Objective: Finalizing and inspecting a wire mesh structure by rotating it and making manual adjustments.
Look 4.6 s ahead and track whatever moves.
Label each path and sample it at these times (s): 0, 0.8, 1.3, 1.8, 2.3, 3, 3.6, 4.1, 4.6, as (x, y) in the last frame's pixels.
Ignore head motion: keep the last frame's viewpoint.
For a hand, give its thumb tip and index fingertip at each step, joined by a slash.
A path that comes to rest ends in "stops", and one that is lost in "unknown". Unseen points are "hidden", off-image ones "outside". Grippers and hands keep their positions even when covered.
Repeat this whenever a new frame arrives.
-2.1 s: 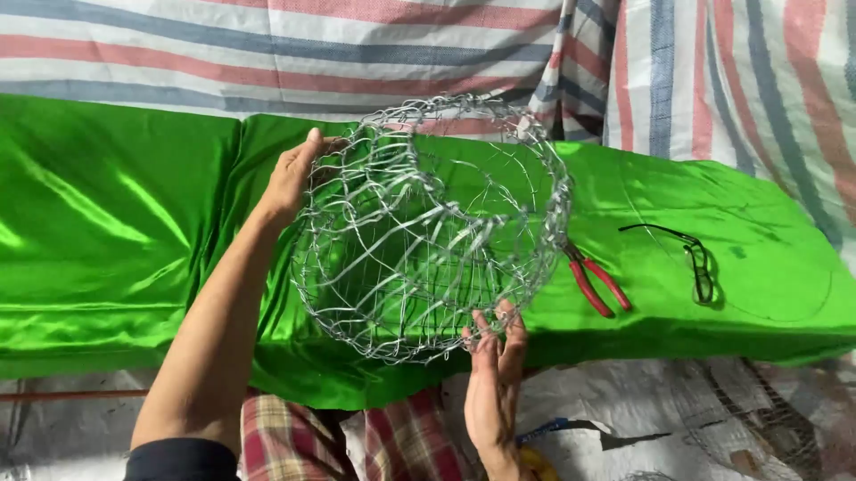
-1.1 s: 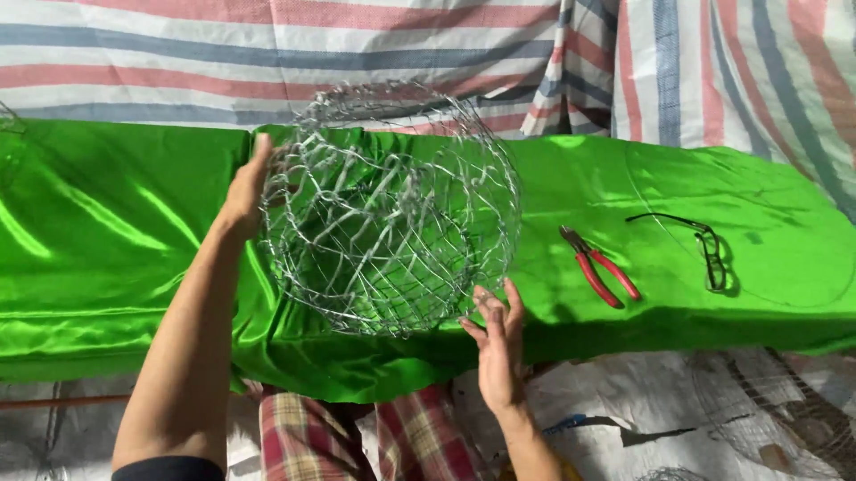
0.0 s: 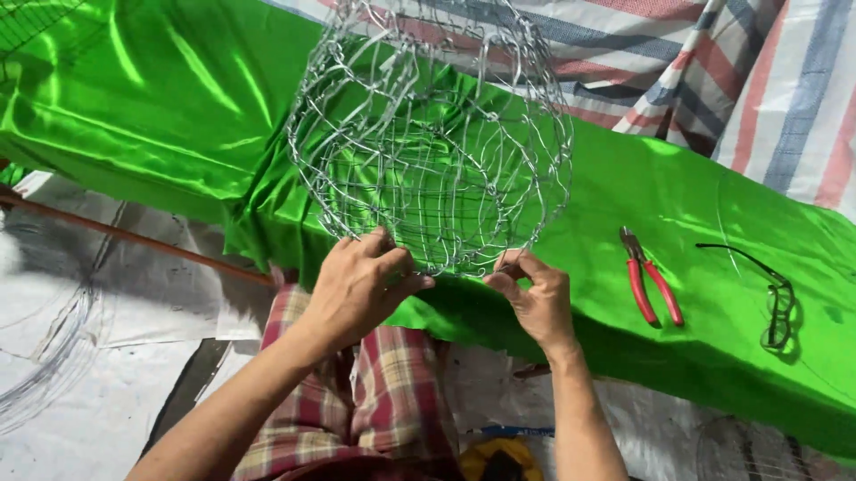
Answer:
round wire mesh basket: (428, 134) (405, 122) (409, 117) (405, 115) (404, 122) (395, 119) (406, 119) (412, 120) (413, 118)
left hand: (425, 279)/(404, 274) (398, 270)/(379, 239) (400, 268)/(377, 262) (412, 291)/(391, 265) (436, 273)/(412, 269) (421, 260)/(414, 261) (433, 257)/(418, 270) (441, 269)/(416, 281) (445, 268)/(416, 273)
right hand: (481, 278)/(492, 271) (465, 270)/(478, 240) (463, 267)/(480, 256) (465, 273)/(477, 241) (459, 255)/(479, 252) (479, 251)/(484, 240) (502, 245)/(509, 221) (497, 238)/(506, 217) (549, 219)/(550, 211)

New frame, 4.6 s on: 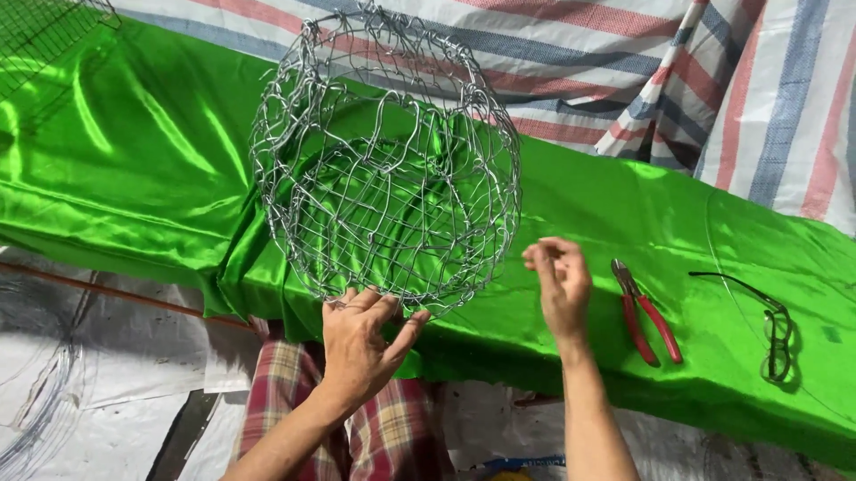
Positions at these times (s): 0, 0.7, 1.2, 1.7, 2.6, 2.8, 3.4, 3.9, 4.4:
round wire mesh basket: (385, 160) (410, 167) (449, 170) (469, 176) (450, 171) (449, 167) (452, 163) (458, 160) (464, 167)
left hand: (426, 315)/(398, 319) (270, 284)/(260, 275) (299, 205)/(300, 177) (378, 271)/(356, 212) (419, 294)/(383, 291) (418, 289)/(383, 289) (450, 301)/(400, 271) (451, 296)/(398, 285) (449, 301)/(400, 290)
right hand: (536, 252)/(538, 242) (544, 260)/(540, 223) (590, 232)/(560, 211) (591, 265)/(625, 275) (437, 297)/(461, 315) (437, 294)/(462, 312) (487, 304)/(494, 291) (492, 288)/(507, 290) (527, 300)/(536, 280)

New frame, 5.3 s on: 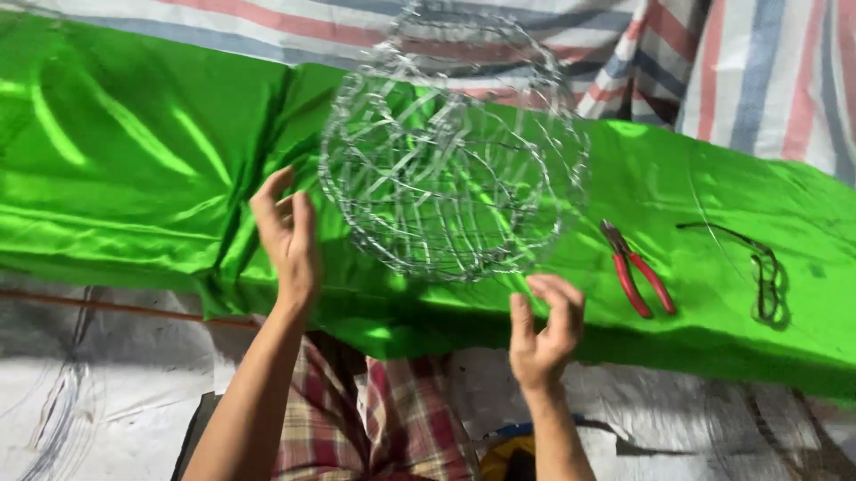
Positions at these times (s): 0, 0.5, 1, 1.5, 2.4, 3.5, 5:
round wire mesh basket: (455, 144) (451, 157) (457, 144) (452, 138) (453, 137) (484, 171) (494, 159)
left hand: (301, 194)/(286, 172) (328, 168)/(334, 159) (409, 244)/(334, 161) (421, 240)/(342, 177) (420, 236)/(334, 185) (344, 285)/(323, 228) (386, 265)/(375, 195)
right hand: (515, 290)/(527, 279) (405, 278)/(433, 251) (416, 260)/(452, 266) (429, 259)/(463, 277) (438, 253)/(463, 268) (559, 245)/(548, 252) (585, 264)/(564, 268)

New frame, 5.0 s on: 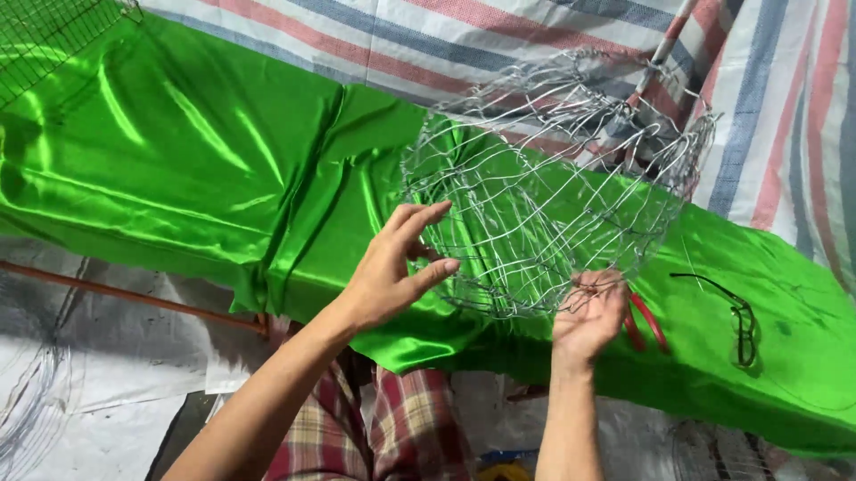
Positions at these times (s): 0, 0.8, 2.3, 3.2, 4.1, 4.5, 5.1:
round wire mesh basket: (555, 184) (498, 174) (518, 172) (501, 183) (511, 178) (507, 175) (492, 182)
left hand: (462, 267)/(455, 203) (460, 292)/(433, 269) (432, 282)/(435, 248) (419, 287)/(405, 279) (374, 205)/(365, 180) (433, 277)/(427, 240) (443, 313)/(425, 267)
right hand: (628, 285)/(605, 287) (476, 295)/(504, 289) (593, 261)/(595, 261) (454, 305)/(489, 309) (574, 281)/(602, 268) (590, 239)/(607, 218) (459, 323)/(478, 303)

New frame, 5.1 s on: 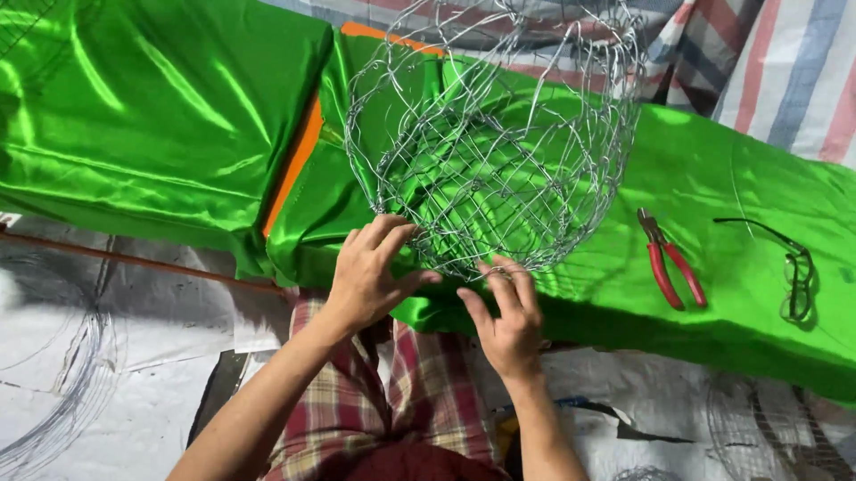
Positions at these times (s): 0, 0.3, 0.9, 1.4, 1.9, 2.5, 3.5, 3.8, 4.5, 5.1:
round wire mesh basket: (492, 131) (490, 124) (489, 125) (492, 122) (492, 109) (561, 119) (605, 159) (540, 106) (510, 99) (492, 120)
green satin cloth: (448, 194) (448, 194) (448, 194) (448, 202) (436, 201) (429, 213) (413, 177) (432, 172) (427, 188) (442, 184)
left hand: (441, 277)/(420, 229) (450, 267)/(418, 242) (457, 265)/(430, 240) (324, 181)/(296, 163) (284, 143)/(270, 142) (342, 89)/(341, 88) (295, 190)/(286, 173) (306, 236)/(288, 196) (200, 253)/(191, 237) (310, 154)/(333, 147)
right hand: (459, 288)/(479, 266) (460, 273)/(486, 278) (474, 262)/(495, 271) (463, 176)/(539, 123) (524, 122)/(545, 121) (635, 169)/(670, 160) (669, 241)/(706, 236) (607, 174)/(642, 159) (565, 151)/(597, 139) (625, 194)/(667, 166)

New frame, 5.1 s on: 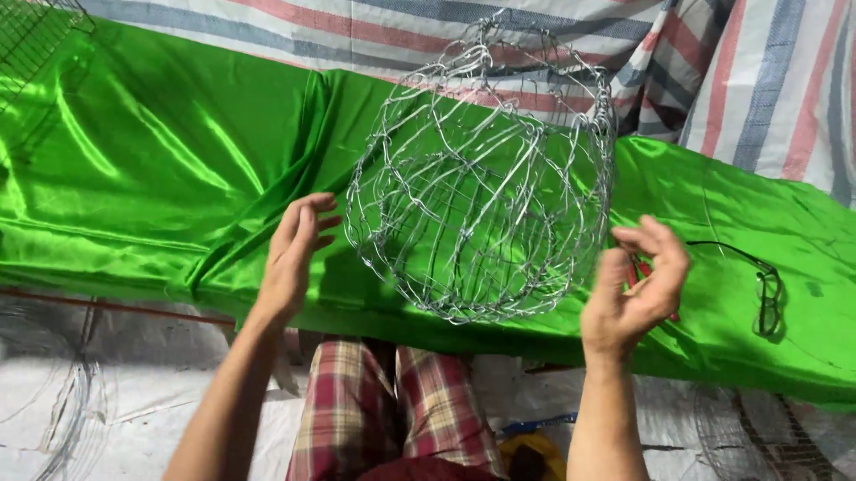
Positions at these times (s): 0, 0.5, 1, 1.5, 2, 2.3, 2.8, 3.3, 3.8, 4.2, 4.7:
round wire mesh basket: (481, 174) (482, 173) (480, 174) (473, 166) (470, 185) (467, 182) (470, 197) (474, 200) (487, 200) (493, 190) (490, 199)
left hand: (309, 209)/(330, 196) (347, 236)/(368, 205) (365, 230)/(360, 222) (308, 161)/(332, 149) (311, 159)/(349, 155) (328, 78)/(368, 86) (372, 60)/(399, 78) (530, 60)/(511, 47) (530, 92)/(515, 62) (535, 95)/(527, 48) (525, 87)/(511, 58)
right hand: (608, 244)/(645, 215) (612, 233)/(607, 205) (603, 237)/(601, 205) (632, 217)/(593, 186) (614, 223)/(578, 204) (611, 259)/(586, 240) (597, 263)/(591, 253) (555, 280)/(574, 252) (660, 181)/(672, 148) (584, 130)/(600, 64) (566, 77)/(588, 41)

